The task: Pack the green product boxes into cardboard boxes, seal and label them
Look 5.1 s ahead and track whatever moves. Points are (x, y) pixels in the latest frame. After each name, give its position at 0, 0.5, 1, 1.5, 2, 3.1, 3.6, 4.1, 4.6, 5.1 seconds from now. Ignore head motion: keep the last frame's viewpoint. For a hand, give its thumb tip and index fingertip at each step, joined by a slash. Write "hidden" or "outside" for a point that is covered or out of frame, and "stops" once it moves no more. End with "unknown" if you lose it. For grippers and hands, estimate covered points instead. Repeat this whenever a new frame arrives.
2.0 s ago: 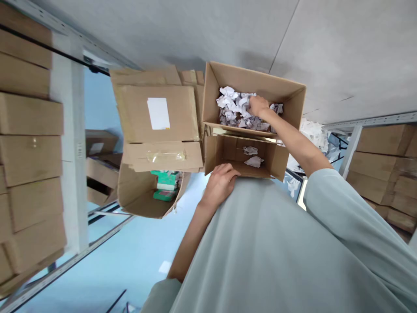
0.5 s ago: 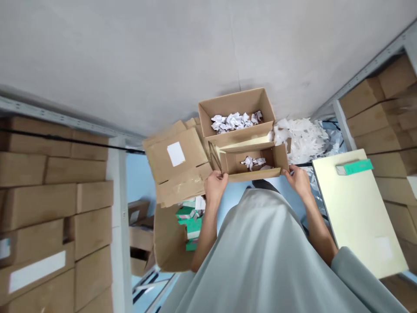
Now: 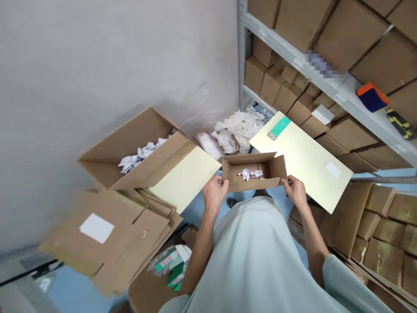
small cardboard shipping box: (253, 171) (315, 154) (318, 146) (318, 145) (311, 151) (321, 149) (315, 154) (258, 162) (166, 185) (148, 179)
green product box: (279, 128) (279, 128) (279, 128) (280, 126) (286, 113) (305, 161) (310, 159) (258, 166) (183, 186) (169, 176)
crumpled white paper wad: (245, 174) (308, 152) (315, 146) (309, 143) (309, 143) hidden hidden hidden hidden hidden
left hand: (224, 182)/(224, 184) (291, 149)/(291, 149) (297, 138)/(296, 138) (283, 134)/(274, 126) (290, 122)/(283, 116) (302, 154)/(308, 149) (291, 145)/(291, 145) (229, 173)/(230, 173) (144, 221)/(148, 222) (133, 215)/(134, 216)
right hand: (282, 180)/(286, 185) (334, 171)/(333, 178) (335, 161)/(329, 168) (338, 159)/(333, 160) (325, 166)/(319, 166) (331, 167)/(326, 168) (333, 172)/(330, 175) (286, 169)/(285, 174) (201, 168)/(206, 169) (158, 148)/(167, 149)

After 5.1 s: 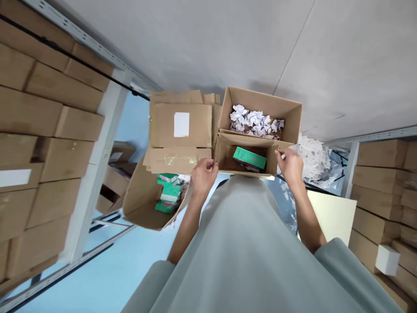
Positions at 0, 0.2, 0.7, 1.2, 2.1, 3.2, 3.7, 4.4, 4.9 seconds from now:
small cardboard shipping box: (246, 156) (245, 154) (241, 152) (241, 151) (241, 153) (246, 154) (254, 185) (319, 267) (365, 297)
green product box: (250, 158) (248, 157) (248, 157) (248, 157) (248, 157) (249, 158) (255, 183) (309, 255) (353, 284)
crumpled white paper wad: hidden (262, 121) (249, 114) (250, 147) (240, 151) (245, 154) (253, 182) (315, 258) (362, 290)
crumpled white paper wad: hidden hidden hidden hidden (231, 113) (258, 155) (260, 185) (321, 267) (367, 299)
left hand: (214, 164)/(214, 165) (217, 162)/(213, 156) (214, 165)/(211, 157) (220, 155)/(219, 145) (220, 162)/(220, 152) (217, 159)/(211, 153) (223, 175)/(221, 175) (303, 228)/(301, 228) (347, 253)/(345, 251)
right hand: (277, 151)/(276, 153) (265, 124)/(265, 121) (255, 113)/(255, 112) (258, 152)/(258, 151) (234, 116)/(234, 110) (274, 166)/(279, 164) (276, 204)/(275, 206) (312, 286)/(305, 285) outside/(341, 311)

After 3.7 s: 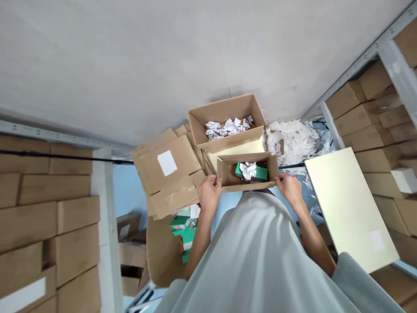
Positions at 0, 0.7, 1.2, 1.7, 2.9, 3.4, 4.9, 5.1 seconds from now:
small cardboard shipping box: (248, 171) (333, 206) (384, 211) (376, 204) (371, 199) (374, 199) (361, 194) (361, 194)
green product box: (251, 172) (331, 207) (385, 212) (380, 204) (384, 193) (384, 193) hidden hidden
crumpled white paper wad: (246, 170) (335, 205) (394, 211) (387, 202) (386, 195) (386, 195) hidden hidden
crumpled white paper wad: (252, 169) (345, 209) (403, 216) (393, 207) (390, 199) (390, 199) hidden hidden
left hand: (219, 179)/(218, 180) (312, 186)/(310, 187) (364, 188)/(362, 188) (361, 182)/(362, 179) (360, 204)/(372, 193) (368, 180)/(387, 177) (402, 189)/(398, 187) outside
right hand: (277, 178)/(277, 182) (350, 233)/(344, 236) (403, 239)/(391, 243) (392, 221)/(395, 221) (374, 214)/(372, 210) (374, 217)/(407, 228) outside outside

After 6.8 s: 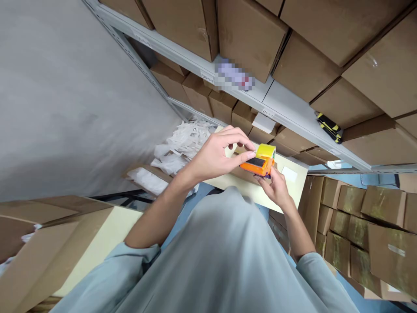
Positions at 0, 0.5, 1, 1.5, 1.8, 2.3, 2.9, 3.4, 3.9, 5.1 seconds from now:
orange and blue tape dispenser: (259, 162) (263, 171) (258, 161) (250, 162) (249, 162) (251, 164) (268, 172) (298, 187) (294, 186) (292, 174)
left hand: (257, 154)/(251, 152) (241, 146)/(239, 149) (232, 152)/(231, 154) (229, 154)/(228, 157) (233, 155)/(230, 160) (244, 175)/(240, 150) (243, 174)/(239, 154) (244, 177)/(238, 154) (245, 178)/(236, 155) (258, 183)/(253, 158)
right hand: (254, 177)/(255, 172) (262, 183)/(264, 180) (258, 168)/(264, 171) (248, 166)/(258, 172) (247, 168)/(256, 173) (247, 169)/(257, 176) (263, 177)/(272, 182) (298, 192)/(302, 196) (293, 190)/(295, 195) (289, 177)/(292, 174)

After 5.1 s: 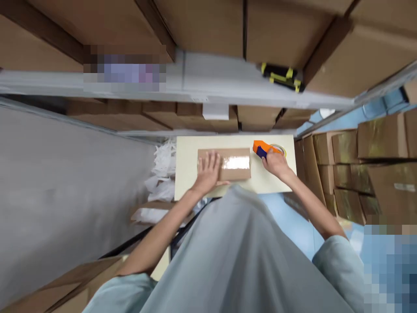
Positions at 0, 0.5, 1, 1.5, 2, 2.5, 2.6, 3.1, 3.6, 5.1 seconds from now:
small cardboard shipping box: (224, 164) (222, 166) (222, 166) (225, 165) (225, 164) (222, 149) (221, 156) (217, 161) stops
orange and blue tape dispenser: (268, 151) (219, 65) (224, 72) (224, 72) (224, 72) (224, 72) (224, 72) (224, 72) (218, 69) (258, 201)
left hand: (233, 179)/(218, 154) (244, 122)/(224, 76) (209, 162)/(191, 149) (214, 163)/(202, 167) (199, 166)/(198, 162) (194, 167)/(197, 163) (195, 173)/(198, 170) (182, 153)/(188, 146) (176, 125)/(181, 112) (249, 204)/(243, 193)
right hand: (264, 157)/(269, 151) (223, 79)/(227, 71) (244, 140)/(247, 122) (237, 162)/(251, 154) (248, 162)/(252, 161) (246, 166)/(251, 166) (244, 171)/(248, 171) (247, 148)/(251, 141) (216, 77)/(224, 68) (260, 217)/(257, 202)

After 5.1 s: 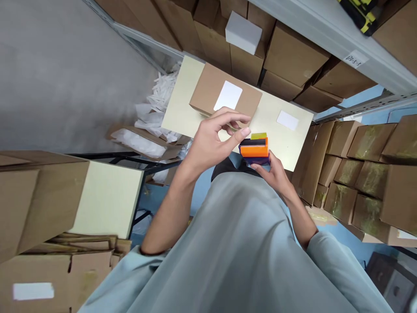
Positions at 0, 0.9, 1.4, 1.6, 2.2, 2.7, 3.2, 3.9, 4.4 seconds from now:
small cardboard shipping box: (225, 97) (225, 97) (225, 97) (225, 97) (225, 97) (231, 96) (237, 94) (240, 98) (237, 95)
orange and blue tape dispenser: (255, 149) (259, 148) (261, 151) (262, 148) (259, 137) (261, 139) (243, 144) (285, 117) (274, 114)
left hand: (249, 132)/(244, 121) (251, 145)/(256, 151) (229, 137)/(227, 140) (231, 135)/(229, 139) (228, 121)/(227, 124) unknown
right hand: (250, 165)/(252, 152) (255, 162)/(255, 158) (258, 161)/(261, 155) (258, 155)/(263, 154) (256, 144)/(259, 141) (254, 144)/(255, 145) (240, 150)/(242, 148) (279, 116)/(283, 132) (273, 119)/(275, 118)

